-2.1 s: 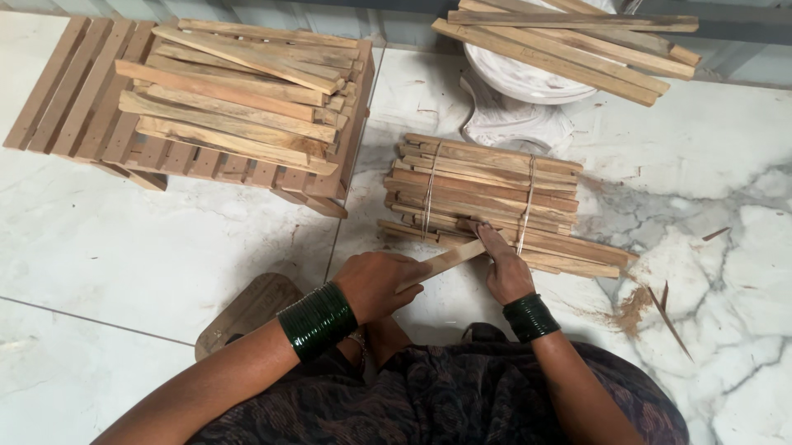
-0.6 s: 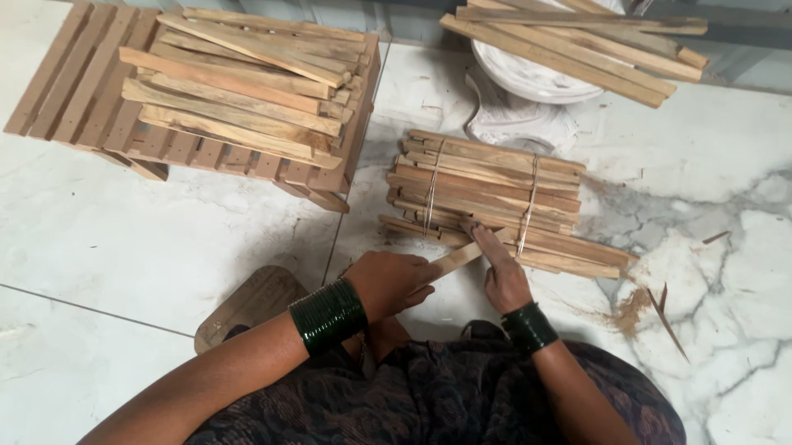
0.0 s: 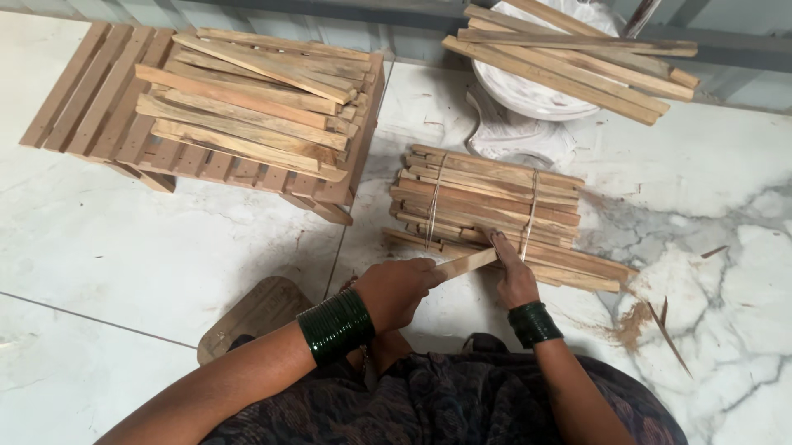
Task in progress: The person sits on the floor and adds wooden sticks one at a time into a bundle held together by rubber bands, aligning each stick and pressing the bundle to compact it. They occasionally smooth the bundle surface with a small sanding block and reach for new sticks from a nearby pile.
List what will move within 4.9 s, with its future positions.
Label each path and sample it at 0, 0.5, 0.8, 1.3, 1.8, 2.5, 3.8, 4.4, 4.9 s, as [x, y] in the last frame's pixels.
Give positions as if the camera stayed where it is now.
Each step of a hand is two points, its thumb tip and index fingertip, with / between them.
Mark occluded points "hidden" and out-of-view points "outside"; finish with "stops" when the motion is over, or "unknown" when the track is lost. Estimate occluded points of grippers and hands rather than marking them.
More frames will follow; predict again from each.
thin wooden stick: [453, 268] [452, 271] [458, 271] [462, 277] [465, 273] [468, 281] [461, 277] [436, 253] [443, 248]
small maroon sanding block: [497, 245] [495, 246] [501, 247] [498, 251] [533, 242] [534, 240] [517, 252] [508, 244] [518, 239]
left hand: [417, 293]/[438, 282] [408, 300]/[442, 291] [415, 297]/[451, 292] [427, 313]/[436, 316] [414, 310]/[428, 312] [431, 327]/[421, 327] [450, 305]/[453, 288] [411, 256]/[425, 248] [418, 259]/[428, 247]
right hand: [508, 272]/[492, 233] [508, 278]/[494, 235] [508, 271]/[493, 231] [509, 282]/[495, 239] [542, 267]/[530, 227] [533, 250]/[532, 234] [528, 262]/[522, 243] [517, 259]/[519, 235] [523, 257]/[527, 226]

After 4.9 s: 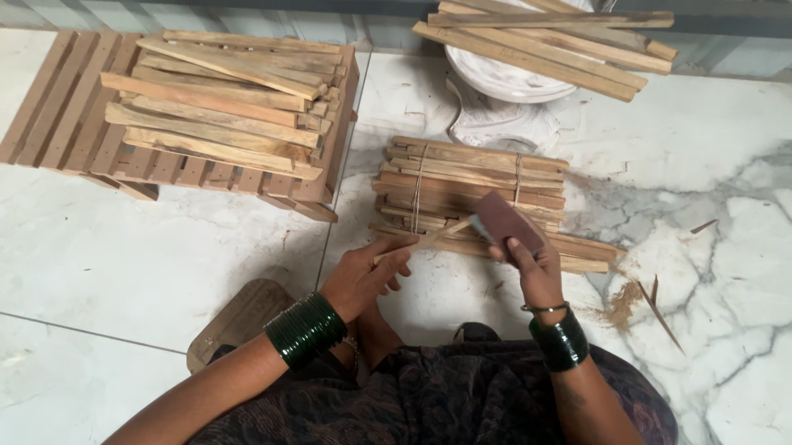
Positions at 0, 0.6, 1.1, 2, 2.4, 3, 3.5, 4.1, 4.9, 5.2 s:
thin wooden stick: [428, 240] [431, 243] [429, 252] [430, 244] [431, 256] [436, 261] stops
small maroon sanding block: [506, 225] [487, 227] [481, 224] [504, 220] [474, 232] [473, 235] [471, 238] [474, 233] [469, 235] [454, 240]
left hand: [403, 253]/[414, 240] [416, 269]/[407, 249] [419, 282]/[414, 255] [402, 262]/[398, 252] [404, 268]/[400, 261] [416, 280]/[411, 270] [413, 275]/[409, 266] [410, 275]/[407, 264] [410, 278]/[406, 267] [408, 284]/[406, 273]
right hand: [512, 243]/[515, 212] [484, 240]/[469, 212] [485, 237]/[465, 207] [508, 233]/[503, 204] [484, 242]/[470, 218] [483, 253]/[471, 223] [469, 263]/[471, 222] [478, 258]/[475, 220] [478, 260]/[469, 221] [474, 275]/[464, 242]

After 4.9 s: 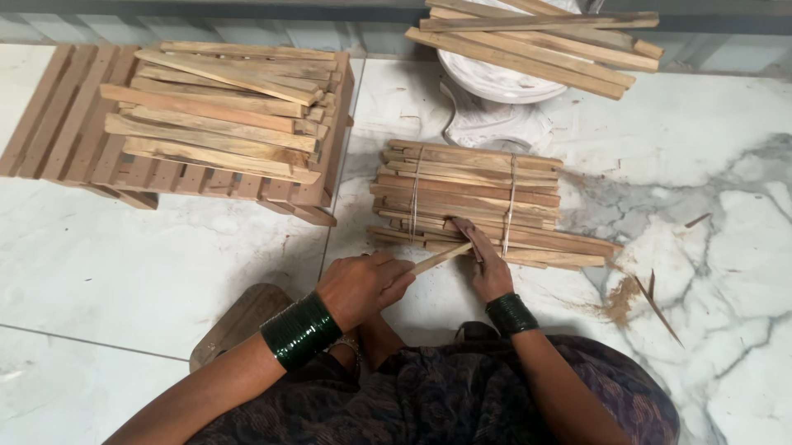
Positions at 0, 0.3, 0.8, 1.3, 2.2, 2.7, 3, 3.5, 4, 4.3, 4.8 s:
small maroon sanding block: [468, 236] [452, 241] [451, 238] [456, 241] [436, 242] [441, 244] [453, 241] [465, 239] [469, 236] [441, 241] [428, 245]
left hand: [410, 279]/[406, 268] [408, 285]/[406, 274] [405, 278]/[403, 271] [406, 278]/[406, 270] [406, 273]/[411, 254] [402, 272]/[409, 248] [403, 267]/[403, 228] [404, 272]/[409, 239] [388, 283]/[425, 254] [379, 294]/[419, 251] [394, 295]/[435, 262]
right hand: [477, 261]/[467, 222] [473, 275]/[462, 243] [471, 272]/[459, 242] [472, 272]/[463, 238] [463, 282]/[450, 249] [462, 284]/[449, 249] [469, 263]/[455, 234] [478, 260]/[471, 228] [483, 256]/[460, 221] [463, 273]/[447, 243] [450, 280]/[438, 253]

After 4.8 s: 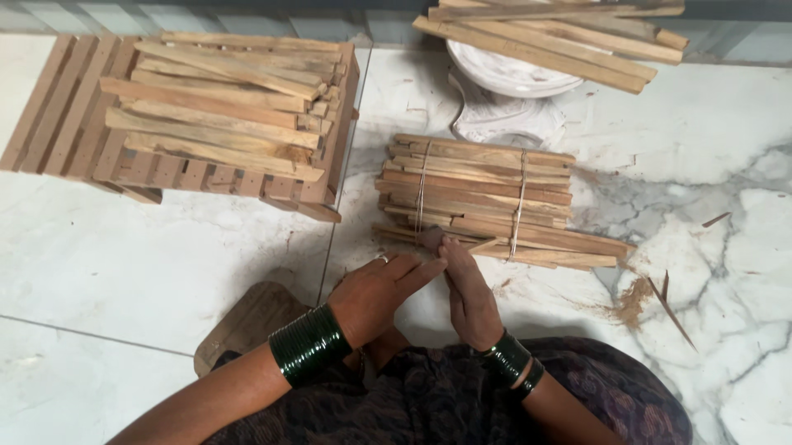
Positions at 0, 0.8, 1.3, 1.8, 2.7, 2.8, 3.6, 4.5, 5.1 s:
thin wooden stick: [445, 260] [444, 259] [440, 262] [439, 261] [440, 250] [435, 246] [442, 260] stops
small maroon sanding block: [434, 242] [471, 236] [454, 242] [455, 239] [460, 234] [472, 236] [474, 234] [483, 235] [456, 238]
left hand: [399, 294]/[441, 260] [393, 291]/[435, 261] [394, 297]/[438, 271] [417, 287]/[424, 247] [397, 269]/[429, 243] [383, 255]/[400, 217] [399, 295]/[449, 242] [402, 292]/[437, 274] [398, 295]/[425, 284]
right hand: [457, 278]/[444, 251] [485, 250]/[469, 218] [464, 261]/[460, 230] [468, 260]/[460, 229] [471, 257]/[460, 227] [482, 251]/[474, 221] [485, 256]/[476, 221] [494, 246]/[484, 221] [476, 268]/[457, 236]

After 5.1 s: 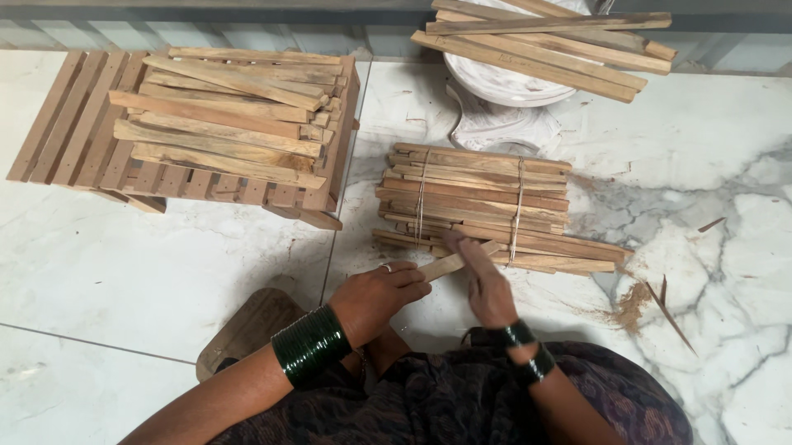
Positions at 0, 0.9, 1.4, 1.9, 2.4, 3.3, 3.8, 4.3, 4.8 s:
thin wooden stick: [444, 266] [443, 270] [441, 269] [442, 267] [439, 269] [443, 266] [465, 268] [520, 265] [474, 293]
small maroon sanding block: [455, 245] [430, 259] [442, 251] [445, 248] [446, 250] [487, 291] [473, 283] [478, 270] [464, 274]
left hand: [399, 301]/[425, 290] [384, 312]/[412, 305] [384, 308]/[407, 305] [377, 310]/[412, 300] [375, 310]/[408, 301] [376, 313]/[411, 302] [385, 361]/[430, 336] [438, 351]/[450, 249] [448, 341]/[478, 290]
right hand: [476, 275]/[457, 242] [451, 290]/[436, 262] [465, 276]/[448, 249] [472, 275]/[454, 247] [473, 276]/[452, 245] [493, 277]/[475, 267] [486, 268]/[475, 264] [497, 282]/[483, 268] [439, 327]/[428, 300]

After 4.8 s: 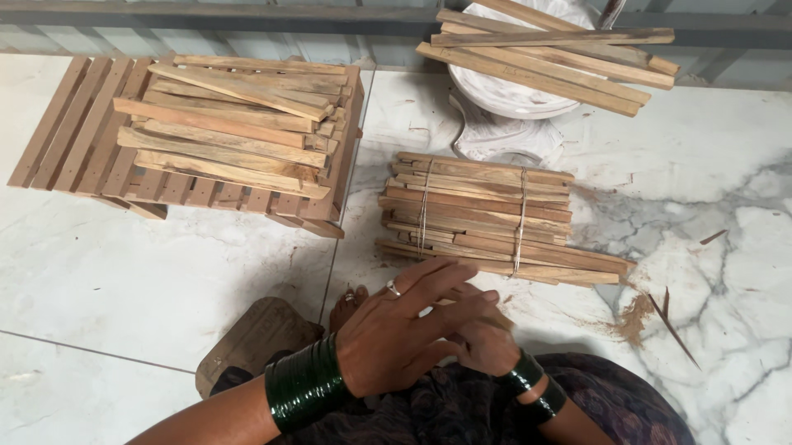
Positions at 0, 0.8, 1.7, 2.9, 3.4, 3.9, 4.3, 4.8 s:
thin wooden stick: [476, 304] [467, 297] [444, 274] [434, 280] stops
small maroon sanding block: [466, 284] [446, 289] [526, 257] [467, 251] [465, 250] [445, 259] [442, 259] [439, 262]
left hand: [451, 354]/[482, 302] [460, 376]/[484, 365] [425, 306]/[425, 294] [417, 303]/[444, 263] [416, 295]/[436, 258] [411, 300]/[439, 255] [408, 296]/[439, 257] [408, 294]/[438, 261]
right hand: [440, 337]/[429, 310] [450, 309]/[452, 284] [532, 256]/[521, 237] [472, 270]/[461, 240] [470, 270]/[460, 243] [460, 293]/[447, 267] stops

